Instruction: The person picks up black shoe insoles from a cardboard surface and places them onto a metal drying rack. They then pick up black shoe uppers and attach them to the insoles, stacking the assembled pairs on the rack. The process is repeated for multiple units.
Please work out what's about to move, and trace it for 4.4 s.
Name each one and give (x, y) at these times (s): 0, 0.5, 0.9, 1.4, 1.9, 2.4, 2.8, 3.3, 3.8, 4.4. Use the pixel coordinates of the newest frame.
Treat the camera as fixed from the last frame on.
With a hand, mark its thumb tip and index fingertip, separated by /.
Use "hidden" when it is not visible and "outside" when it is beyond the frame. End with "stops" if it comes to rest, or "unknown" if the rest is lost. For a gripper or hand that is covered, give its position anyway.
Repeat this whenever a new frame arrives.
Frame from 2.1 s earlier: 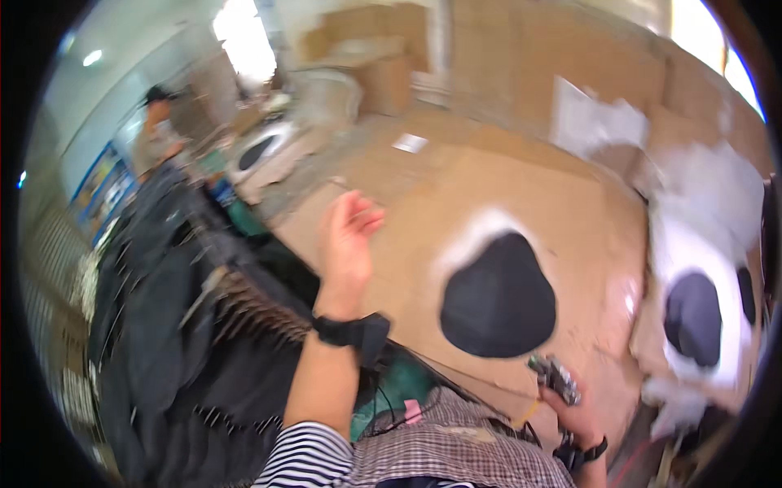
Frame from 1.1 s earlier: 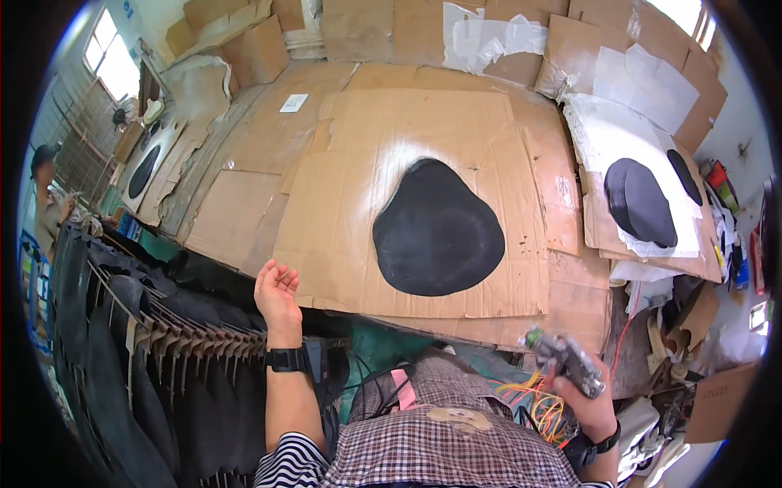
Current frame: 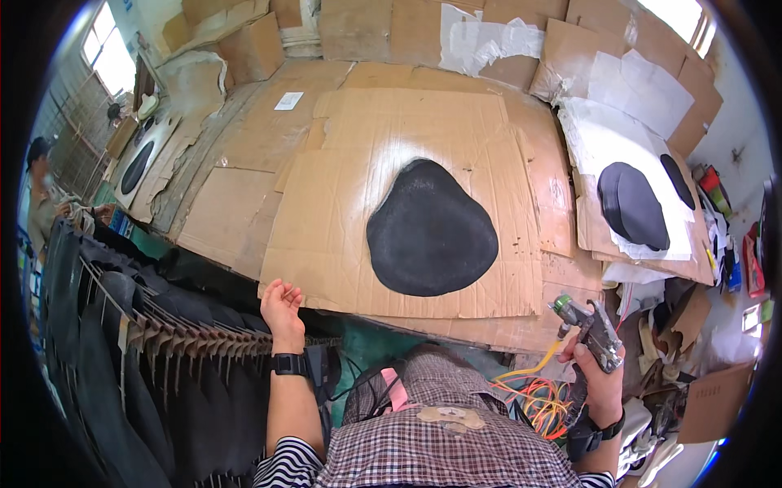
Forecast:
metal spray gun with hose: (594, 332) (610, 345) (609, 344) (624, 347) (614, 356) (629, 329) (639, 343) (632, 333) (619, 315) (638, 344)
black rounded triangular sheet: (431, 232) (431, 232) (431, 232) (431, 232) (431, 232) (431, 232) (433, 231) (433, 230) (447, 220) (340, 240)
left hand: (279, 285)/(279, 278) (319, 286)/(318, 281) (361, 284)/(360, 280) (357, 277)/(350, 271) (370, 276)/(367, 275) (379, 272)/(368, 268) (383, 279)/(372, 270) (389, 274)/(384, 263) (405, 246)/(397, 228) (276, 240)/(271, 213)
right hand: (576, 348)/(581, 325) (595, 365)/(596, 332) (598, 363)/(598, 332) (611, 368)/(611, 340) (608, 372)/(607, 342) (619, 352)/(617, 325) (630, 363)/(629, 336) (628, 351)/(624, 323) (612, 333)/(609, 302) (628, 363)/(628, 331)

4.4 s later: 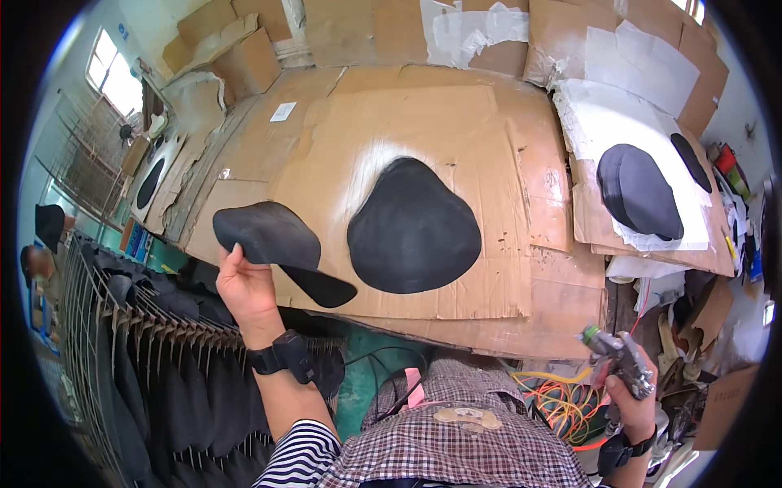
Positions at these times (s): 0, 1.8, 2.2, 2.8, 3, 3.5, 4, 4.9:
metal spray gun with hose: (623, 359) (586, 396) (570, 404) (567, 405) (585, 408) (583, 394) (622, 380) (404, 320)
black rounded triangular sheet: (279, 244) (253, 303) (280, 294) (264, 301) (281, 298) (280, 290) (286, 288) hidden
left hand: (235, 247)/(232, 224) (219, 308)/(208, 278) (229, 298)/(219, 268) (233, 301)/(226, 275) (234, 298)/(232, 276) (233, 298)/(233, 274) (236, 307)/(227, 271) unknown
right hand: (606, 382)/(614, 341) (561, 411)/(576, 382) (545, 428)/(567, 379) (543, 428)/(561, 381) (556, 434)/(579, 388) (560, 421)/(572, 380) (611, 399)/(617, 353) (406, 343)/(387, 321)

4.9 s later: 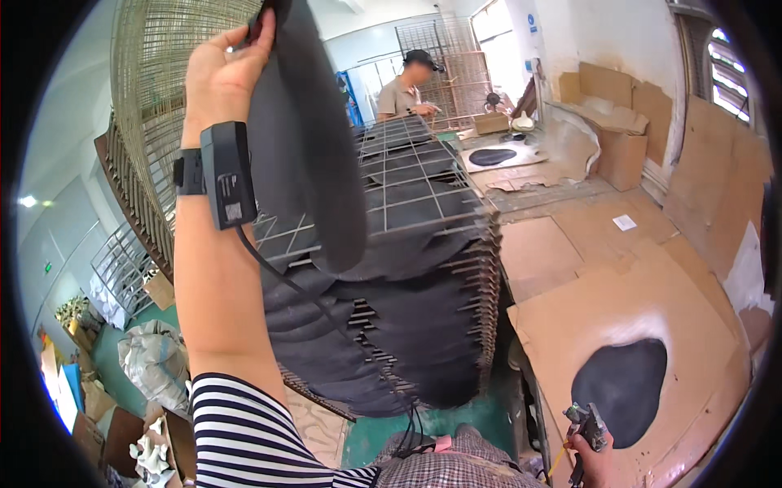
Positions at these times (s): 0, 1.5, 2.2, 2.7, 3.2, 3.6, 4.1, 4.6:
metal spray gun with hose: (589, 425) outside outside outside (569, 440) (511, 421) (559, 447) outside
black rounded triangular sheet: (308, 140) hidden hidden hidden hidden (309, 174) (309, 174) hidden
black rounded triangular sheet: (621, 388) (621, 388) (617, 388) (637, 367) (424, 190) (259, 247) (254, 248) hidden
left hand: (241, 24)/(252, 17) (565, 380)/(563, 375) (561, 382)/(559, 382) (614, 330)/(623, 330) (326, 146)/(344, 140) (195, 260)/(200, 256) (249, 303)/(236, 297) (532, 329)/(534, 320)
right hand: (575, 436)/(580, 416) outside outside outside (555, 456)/(565, 431) (503, 437)/(505, 410) (545, 460)/(555, 439) outside

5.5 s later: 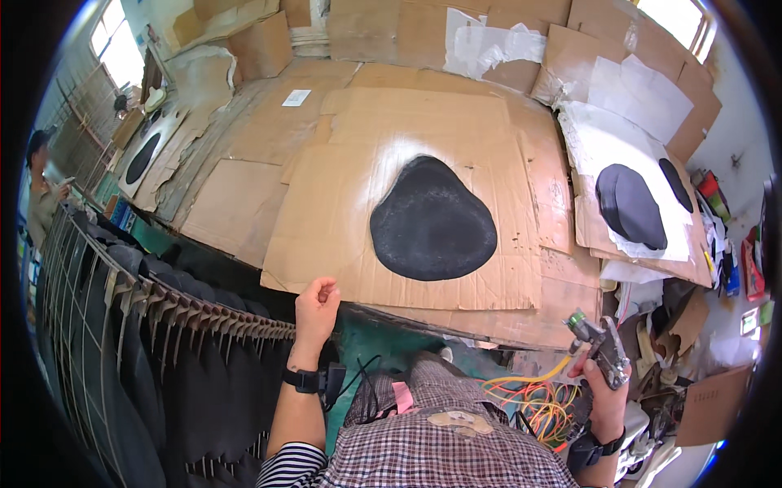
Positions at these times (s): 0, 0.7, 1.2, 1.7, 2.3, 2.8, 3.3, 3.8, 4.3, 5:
metal spray gun with hose: (602, 346) (591, 328) (609, 322) (603, 347) (630, 322) (614, 334) (597, 307) (532, 279) (458, 279) (421, 295)
black rounded triangular sheet: (433, 222) (433, 222) (433, 222) (433, 222) (433, 222) (434, 221) (464, 196) (316, 59) hidden (46, 294)
left hand: (337, 291)/(333, 282) (347, 297)/(345, 291) (356, 296)/(354, 294) (373, 270)/(370, 266) (381, 263)/(379, 262) (392, 258)/(382, 255) (431, 187)/(429, 170) outside unknown
right hand: (585, 363)/(593, 337) (575, 344)/(578, 331) (593, 342)/(597, 311) (594, 366)/(594, 332) (621, 340)/(620, 313) (607, 354)/(607, 324) (588, 326)/(588, 301) (532, 299)/(517, 272) (462, 301)/(441, 270) (428, 316)/(407, 291)

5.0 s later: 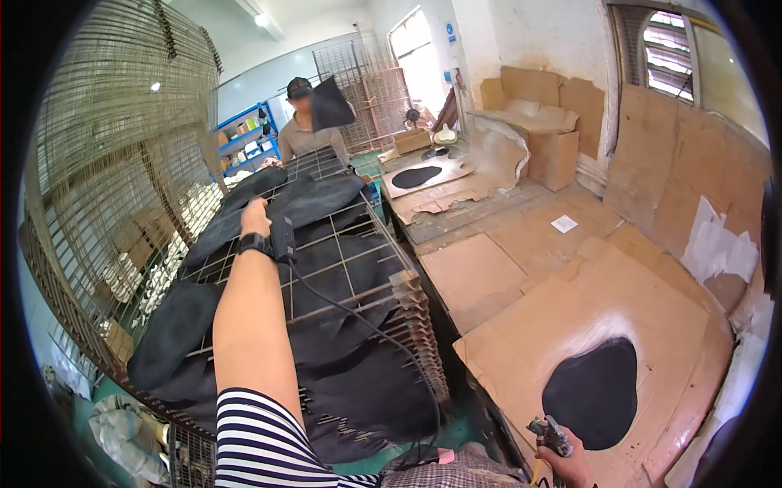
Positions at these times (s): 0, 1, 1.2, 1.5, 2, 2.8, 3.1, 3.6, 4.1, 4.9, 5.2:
metal spray gun with hose: (551, 434) hidden outside hidden outside outside outside hidden hidden outside outside
black rounded triangular sheet: (591, 394) (591, 394) (591, 394) (591, 394) (591, 394) (591, 394) (591, 394) (591, 394) (617, 395) (650, 381) (652, 365)
left hand: (269, 212)/(264, 200) (544, 344)/(545, 340) (545, 349)/(547, 345) (536, 351)/(538, 348) (529, 368)/(531, 366) (527, 396)/(529, 395) (539, 394)/(540, 388) (544, 395)/(544, 391) (552, 393)/(548, 387) (610, 383)/(618, 365) (624, 342)/(629, 323)

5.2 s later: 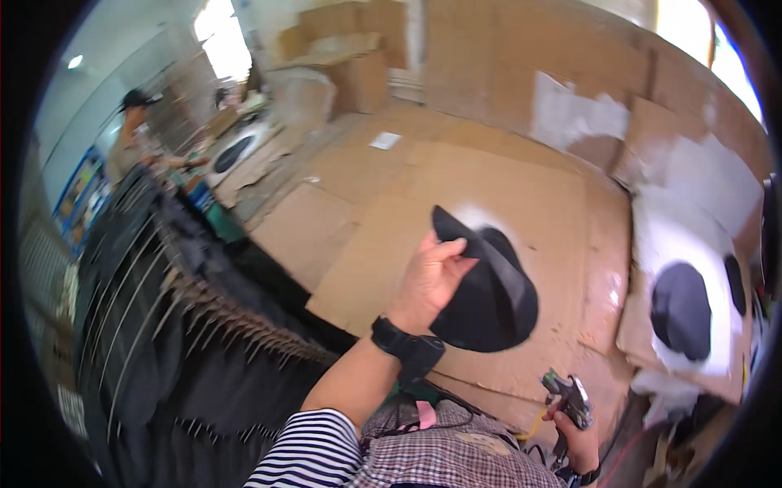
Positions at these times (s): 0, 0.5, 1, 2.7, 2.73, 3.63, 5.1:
metal spray gun with hose: (571, 398) (513, 364) (470, 354) (543, 457) (547, 458) (559, 446) (599, 457)
black rounded triangular sheet: (486, 274) (74, 256) (84, 360) hidden hidden hidden hidden
left hand: (461, 243)/(459, 220) (69, 253)/(65, 247) (134, 390)/(107, 389) (380, 297)/(383, 285) (379, 298)/(382, 286) (375, 322)/(378, 315) (420, 317)/(417, 312)
right hand: (553, 418)/(561, 393) (506, 379)/(506, 341) (472, 375)/(458, 344) (516, 466)/(544, 441) (521, 467)/(548, 444) (532, 453)/(550, 437) (581, 471)/(597, 446)

